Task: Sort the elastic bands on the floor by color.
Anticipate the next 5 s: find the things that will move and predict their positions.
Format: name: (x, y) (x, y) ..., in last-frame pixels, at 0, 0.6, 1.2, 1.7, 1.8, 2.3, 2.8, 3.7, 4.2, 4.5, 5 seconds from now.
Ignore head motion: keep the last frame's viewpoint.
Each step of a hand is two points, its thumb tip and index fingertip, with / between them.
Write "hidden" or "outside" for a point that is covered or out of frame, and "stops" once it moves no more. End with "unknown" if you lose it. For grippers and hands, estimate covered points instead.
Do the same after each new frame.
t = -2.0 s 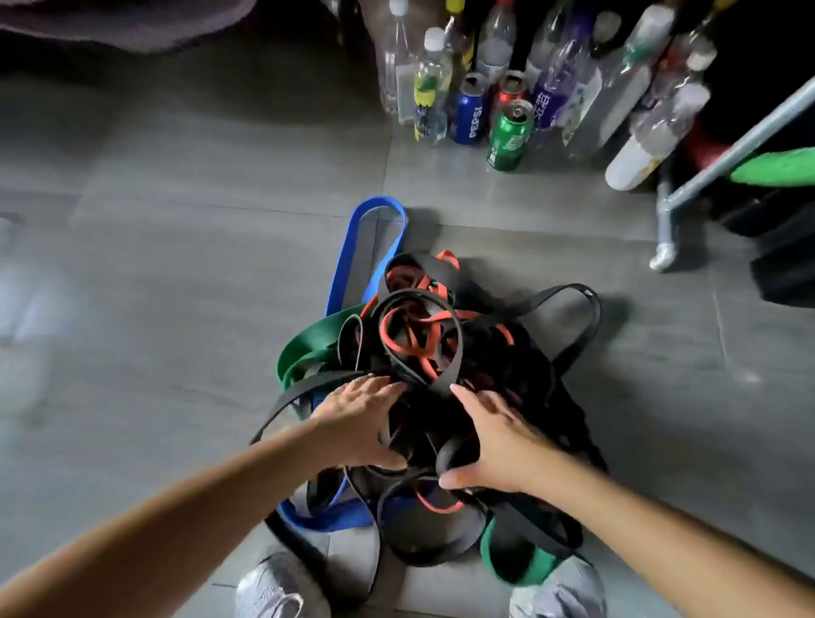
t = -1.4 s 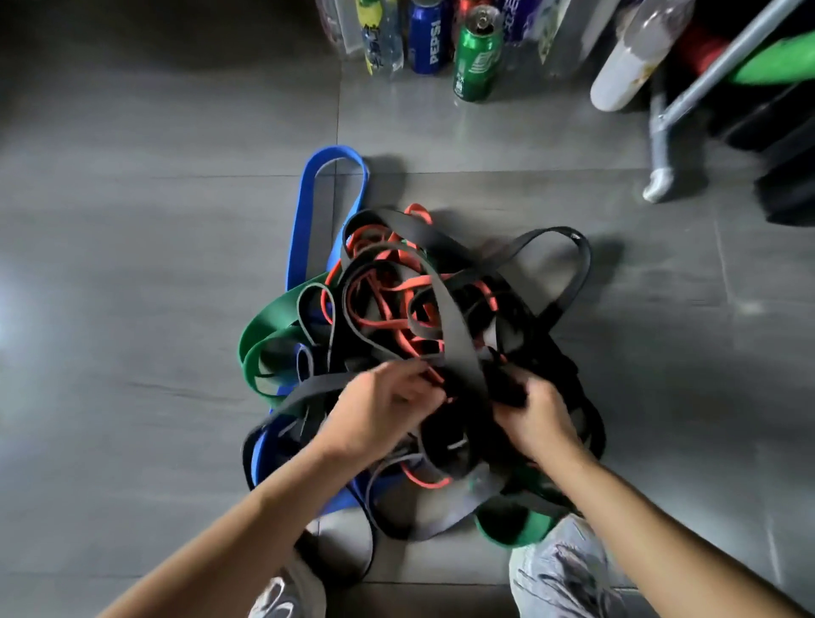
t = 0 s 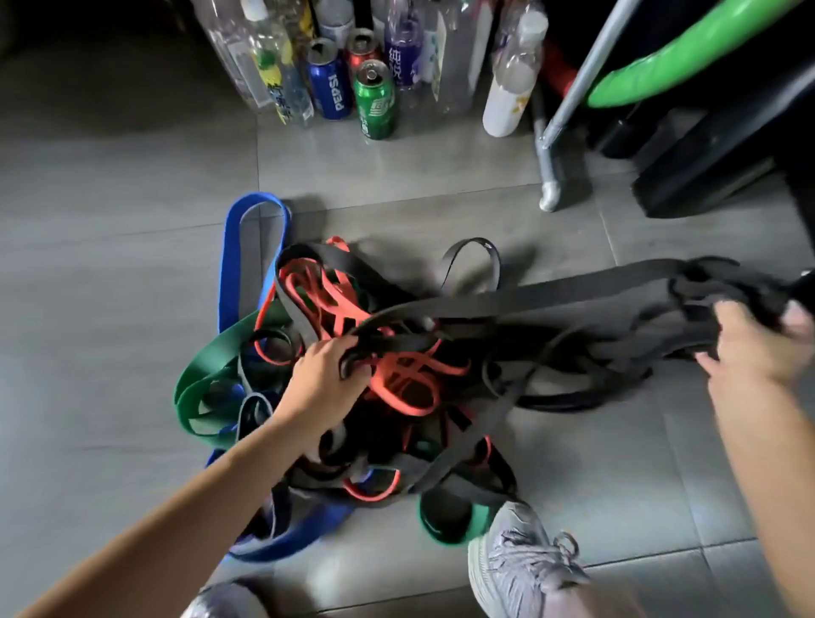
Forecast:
black elastic bands: (573, 344) (551, 345) (567, 342) (590, 359) (585, 359) (580, 358) (575, 356) (580, 364) (589, 338) (588, 329) (601, 361)
red elastic bands: (363, 338) (374, 333) (374, 333) (379, 308) (382, 320) (377, 319) (371, 335) (366, 323) (379, 326) (391, 315) (389, 288)
left hand: (369, 366)/(355, 337) (397, 398)/(387, 344) (546, 342)/(552, 327) (410, 330)/(416, 340) (413, 358)/(407, 341) (437, 380)/(440, 325) (356, 362)/(354, 356) (410, 448)/(402, 414) (431, 424)/(402, 367) (455, 329)/(449, 351) (533, 270)/(531, 289)
right hand: (719, 292)/(758, 284) (472, 434)/(475, 334) (563, 401)/(609, 356) (724, 284)/(737, 286) (727, 296)/(738, 299) (469, 366)/(500, 345) (493, 359)/(514, 349) (465, 434)/(474, 381) (504, 350)/(500, 351) (604, 281)/(612, 283) (651, 284)/(660, 281)

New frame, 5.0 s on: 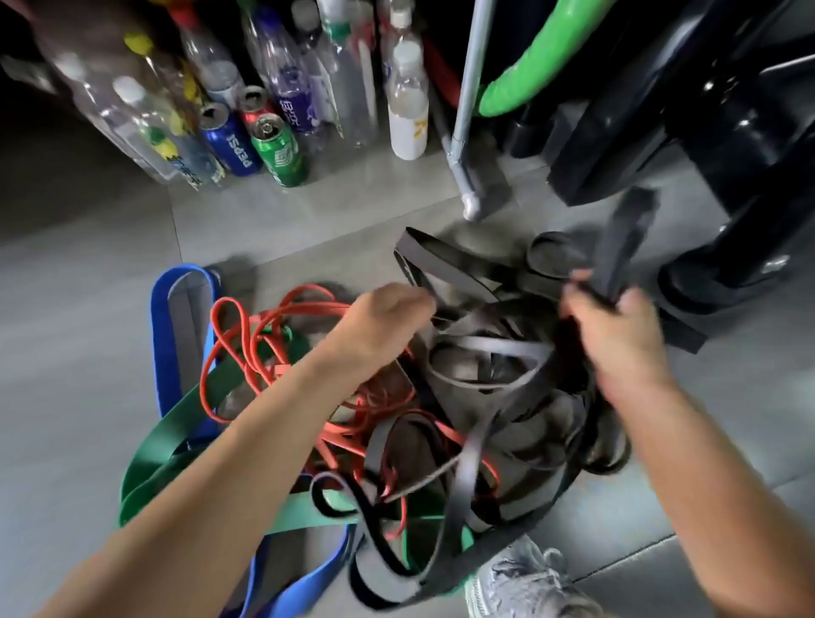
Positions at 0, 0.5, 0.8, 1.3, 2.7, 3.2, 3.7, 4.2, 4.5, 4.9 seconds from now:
black elastic bands: (535, 370) (532, 328) (522, 338) (525, 344) (523, 325) (522, 327) (494, 339) stops
red elastic bands: (293, 350) (323, 371) (321, 377) (322, 378) (321, 378) (298, 400) (283, 395) (293, 398) (286, 379) (390, 374)
green elastic band: (178, 446) (178, 446) (178, 446) (178, 446) (178, 446) (178, 446) (178, 446) (178, 446) (178, 446) (231, 466)
left hand: (439, 297)/(439, 317) (391, 469)/(379, 432) (388, 448)/(396, 461) (378, 486)/(366, 483) (399, 499)/(404, 449) (308, 546)/(307, 534) (267, 455)/(231, 438) (240, 449)/(239, 446) (327, 465)/(335, 468) (247, 449)/(228, 423)
right hand: (561, 282)/(568, 279) (448, 434)/(478, 356) (401, 532)/(399, 446) (435, 486)/(437, 490) (545, 463)/(517, 407) (547, 444)/(542, 424) (292, 492)/(303, 386) (333, 421)/(351, 422) (309, 415)/(318, 411) (437, 346)/(441, 340)

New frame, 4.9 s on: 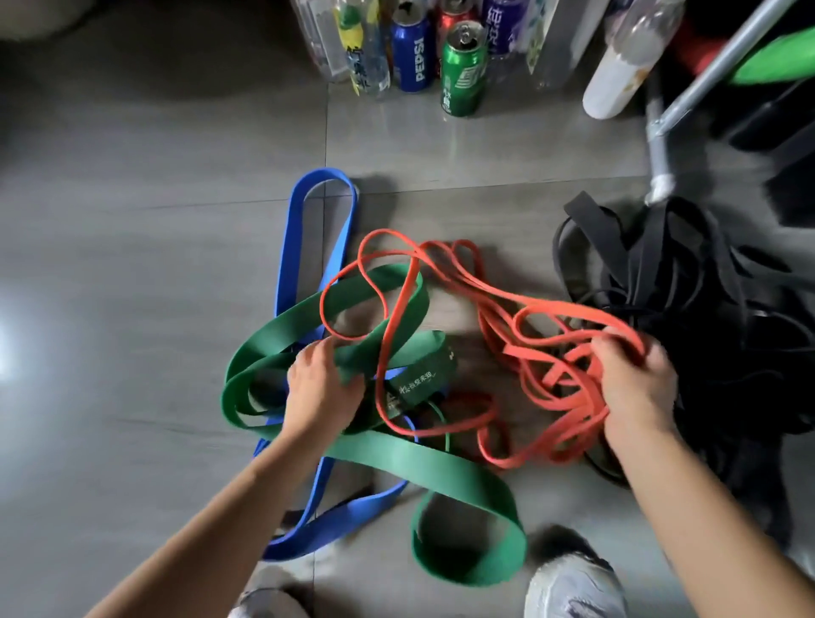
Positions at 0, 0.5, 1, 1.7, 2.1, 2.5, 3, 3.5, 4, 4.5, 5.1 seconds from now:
red elastic bands: (528, 350) (478, 332) (486, 341) (492, 330) (461, 341) (462, 342) (472, 335) (447, 320) (448, 280) (407, 297) (407, 297)
green elastic band: (363, 389) (364, 390) (366, 390) (216, 390) (203, 390) (203, 390) (203, 390) (203, 390) (203, 390) (190, 411) (150, 451)
left hand: (360, 374)/(344, 342) (396, 430)/(370, 366) (355, 437)/(358, 381) (140, 404)/(147, 385) (343, 365)/(355, 333) (357, 330)/(360, 307) (449, 314)/(443, 320) (336, 360)/(324, 328) (266, 396)/(206, 351) (223, 428)/(230, 447) (173, 432)/(179, 429)
right hand: (594, 338)/(599, 332) (443, 436)/(468, 376) (503, 373)/(512, 373) (498, 331)/(517, 339) (461, 389)/(494, 336) (476, 375)/(515, 312) (445, 370)/(482, 329) (425, 390)/(494, 318) (427, 296)/(485, 272) (246, 409)/(271, 356) (174, 500)/(191, 471)

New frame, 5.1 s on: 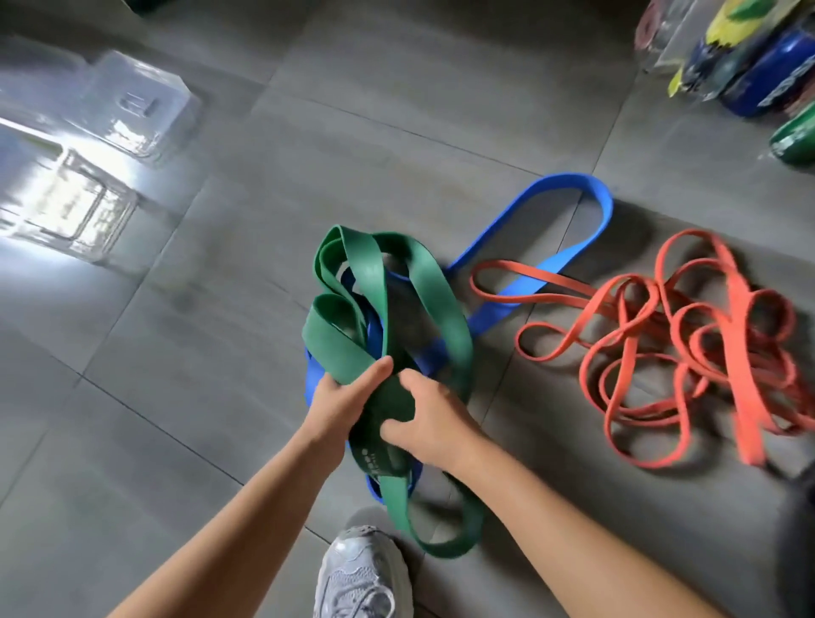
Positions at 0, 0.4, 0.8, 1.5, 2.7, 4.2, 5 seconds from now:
green elastic band: (382, 370) (341, 344) (330, 357) (301, 330) (247, 328) (174, 276) (192, 281)
blue elastic band: (465, 312) (465, 316) (457, 334) (441, 315) (424, 356) (470, 359) (444, 391)
left hand: (398, 361)/(389, 357) (318, 311)/(332, 316) (329, 325)/(323, 316) (282, 299)/(285, 312) (202, 282)/(216, 287) (84, 231)/(98, 206) (106, 240)/(123, 216)
right hand: (378, 424)/(393, 403) (448, 329)/(458, 346) (458, 315)/(469, 330) (450, 340)/(447, 352) (408, 388)/(393, 387) (526, 483)/(533, 462) (481, 528)/(504, 510)

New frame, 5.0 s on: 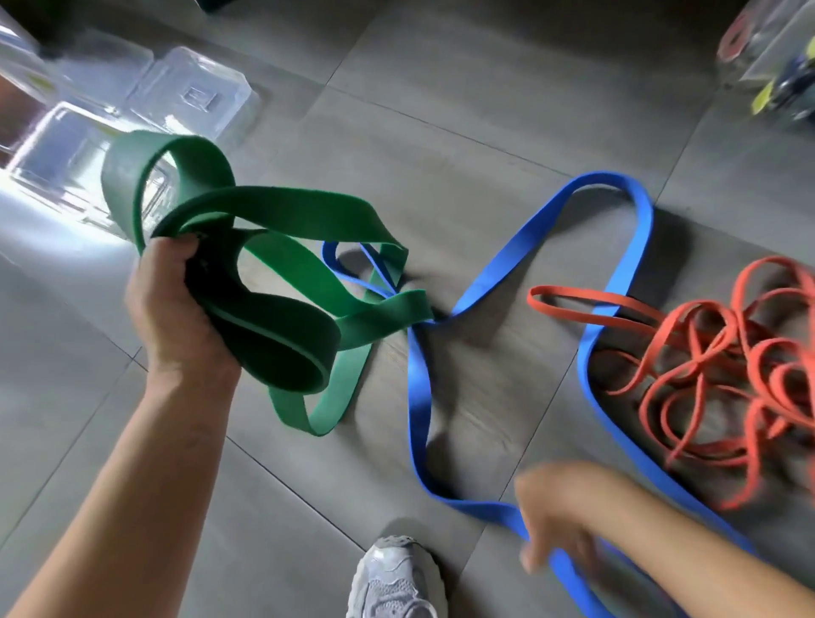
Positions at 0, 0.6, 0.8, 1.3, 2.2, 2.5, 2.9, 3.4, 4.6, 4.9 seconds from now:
green elastic band: (267, 280) (278, 281) (267, 279) (235, 224) (358, 316) (326, 302) (343, 317) (343, 293) (319, 322) (319, 322)
blue elastic band: (497, 408) (477, 411) (508, 441) (533, 436) (574, 439) (567, 440) (565, 424) (544, 417) (531, 249) (495, 309)
left hand: (197, 236)/(211, 213) (216, 237)/(224, 225) (208, 237)/(210, 228) (237, 196)/(183, 189) (435, 399)/(406, 374) (295, 295)/(293, 306) (405, 409)/(394, 363) (360, 321)/(331, 321) (414, 234)/(422, 201) (470, 385)/(441, 339)
right hand: (535, 557)/(560, 540) (426, 401)/(455, 421) (566, 573)/(588, 571) (532, 471)/(523, 459) (591, 469)/(640, 452) (597, 456)/(641, 448) (600, 432)/(624, 442) (550, 447)/(568, 443) (586, 179)/(596, 186) (501, 412)/(506, 388)

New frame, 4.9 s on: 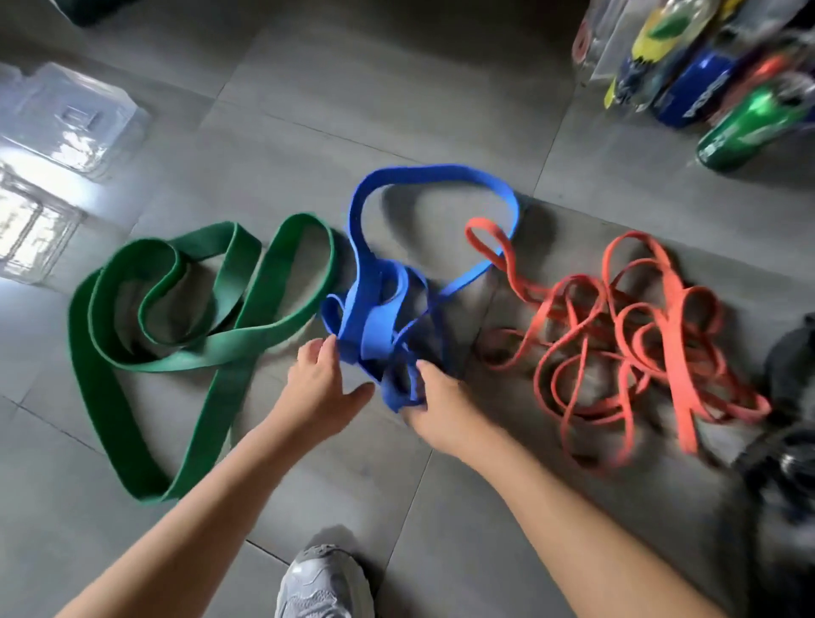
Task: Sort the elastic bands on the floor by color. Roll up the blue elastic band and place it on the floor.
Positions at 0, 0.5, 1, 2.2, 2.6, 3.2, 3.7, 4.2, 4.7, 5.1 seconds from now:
blue elastic band: (388, 306) (409, 294) (439, 295) hidden hidden hidden hidden hidden hidden hidden
left hand: (370, 383)/(341, 341) (415, 374)/(377, 321) (463, 277)/(428, 272) unknown
right hand: (402, 405)/(408, 381) (545, 396)/(552, 369) (532, 396)/(541, 373) unknown

